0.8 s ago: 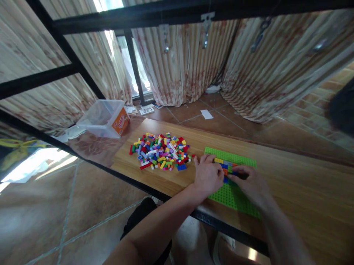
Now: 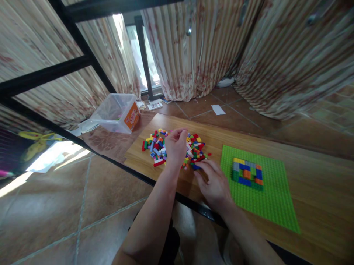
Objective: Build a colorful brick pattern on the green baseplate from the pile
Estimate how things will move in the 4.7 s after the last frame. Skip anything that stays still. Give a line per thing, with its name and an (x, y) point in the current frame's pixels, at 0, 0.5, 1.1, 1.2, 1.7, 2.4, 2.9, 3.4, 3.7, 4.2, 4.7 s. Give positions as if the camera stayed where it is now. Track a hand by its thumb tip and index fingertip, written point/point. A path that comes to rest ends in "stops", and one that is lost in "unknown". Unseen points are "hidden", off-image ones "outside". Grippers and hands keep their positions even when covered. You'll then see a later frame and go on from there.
lime green square brick: hidden hidden (180, 154) (189, 153) (210, 159) (242, 169) (254, 171) (243, 171) stops
left hand: (186, 131)/(189, 131) (159, 126)/(159, 126) (167, 127)/(166, 127) (174, 129)/(173, 129) (233, 160)/(229, 156) (243, 170)/(250, 155) (228, 160)/(233, 154) (232, 168)/(238, 163) (231, 168)/(237, 164) (231, 168)/(238, 165) (235, 170)/(238, 165)
right hand: (197, 172)/(193, 165) (170, 166)/(170, 158) (178, 156)/(177, 154) (187, 155)/(187, 152) (226, 163)/(222, 156) (240, 173)/(236, 165) (254, 174)/(253, 168) (240, 174)/(240, 168) (239, 177)/(238, 169) (246, 173)/(243, 173) (253, 170)/(249, 170)

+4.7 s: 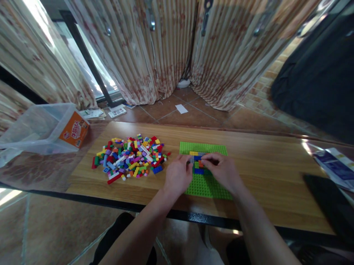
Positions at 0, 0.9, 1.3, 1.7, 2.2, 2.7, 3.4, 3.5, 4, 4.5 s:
small lime green brick: hidden hidden hidden hidden hidden hidden hidden hidden (170, 154) (201, 155)
left hand: (190, 165)/(193, 159) (192, 165)/(191, 158) (192, 165)/(191, 158) (188, 161)/(191, 159) (198, 168)/(199, 166) (203, 177)/(197, 164) (143, 146)/(149, 147) (143, 145)/(149, 147) (150, 147)/(155, 149) (165, 153)/(171, 156)
right hand: (203, 161)/(201, 161) (201, 161)/(206, 156) (201, 161)/(206, 154) (212, 152)/(215, 152) (213, 152)/(214, 152) (203, 154)/(204, 154) (172, 161)/(165, 155) (170, 161)/(163, 156) (170, 156)/(170, 154) (201, 155)/(199, 153)

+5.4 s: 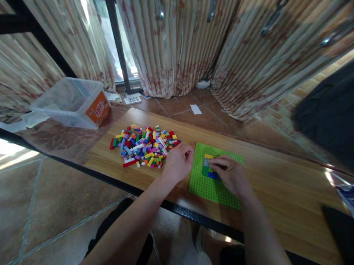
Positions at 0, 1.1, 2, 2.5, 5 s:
left hand: (191, 152)/(195, 157) (193, 154)/(197, 161) (200, 163)/(203, 164) (208, 172)/(210, 162) (217, 175)/(224, 172)
right hand: (211, 164)/(206, 163) (213, 163)/(209, 165) (214, 161)/(214, 162) (216, 161)/(215, 163) (170, 167)/(170, 162)

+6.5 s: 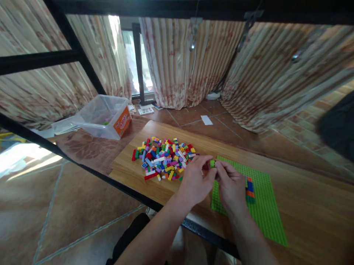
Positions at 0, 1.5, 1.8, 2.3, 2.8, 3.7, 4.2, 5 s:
lime green square brick: (212, 163) (207, 166) (217, 172) (261, 179) (245, 182) (196, 176) stops
left hand: (212, 168)/(215, 159) (206, 166)/(208, 159) (216, 172)/(219, 167) (232, 180)/(234, 176) (227, 172)/(230, 168) (168, 145)/(171, 144) (163, 153)/(168, 153) (164, 162)/(170, 160)
right hand: (216, 163)/(213, 162) (210, 172)/(207, 160) (217, 177)/(214, 168) (260, 182)/(257, 176) (246, 186)/(243, 180) (198, 178)/(196, 170) (201, 176)/(198, 173) (204, 178)/(200, 176)

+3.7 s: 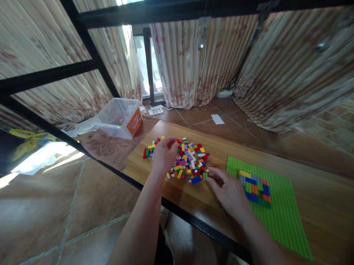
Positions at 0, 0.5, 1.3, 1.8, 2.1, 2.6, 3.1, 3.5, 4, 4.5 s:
small light purple brick: hidden hidden hidden (193, 157) (225, 173) (242, 180) (248, 183) (288, 186) (265, 191) (262, 189)
left hand: (178, 144)/(181, 142) (172, 151)/(178, 152) (173, 160)/(180, 159) (194, 159)/(194, 158) (230, 176)/(229, 165) (250, 185)/(248, 176) (256, 184)/(247, 180) (242, 178)/(244, 176) (242, 180)/(246, 181) (242, 183)/(245, 183)
right hand: (208, 178)/(206, 170) (211, 175)/(208, 173) (214, 178)/(210, 176) (222, 178)/(215, 175) (232, 182)/(227, 170) (245, 186)/(239, 178) (250, 189)/(244, 181) (290, 190)/(284, 186) (265, 193)/(261, 190) (264, 192)/(259, 188)

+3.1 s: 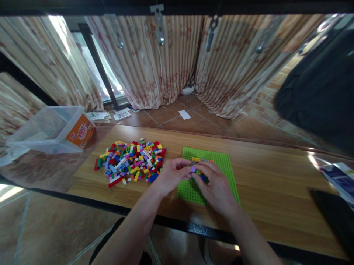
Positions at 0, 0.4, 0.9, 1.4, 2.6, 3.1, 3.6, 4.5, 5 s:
small light purple brick: (193, 169) (222, 163) (210, 172) (209, 171) stops
left hand: (198, 169)/(194, 167) (191, 166)/(193, 164) (191, 168)/(196, 167) (192, 170)/(195, 170) (192, 171)/(196, 170) (191, 172)/(196, 170) stops
right hand: (194, 175)/(191, 168) (222, 166)/(221, 164) (210, 174)/(208, 172) (209, 173)/(207, 171) stops

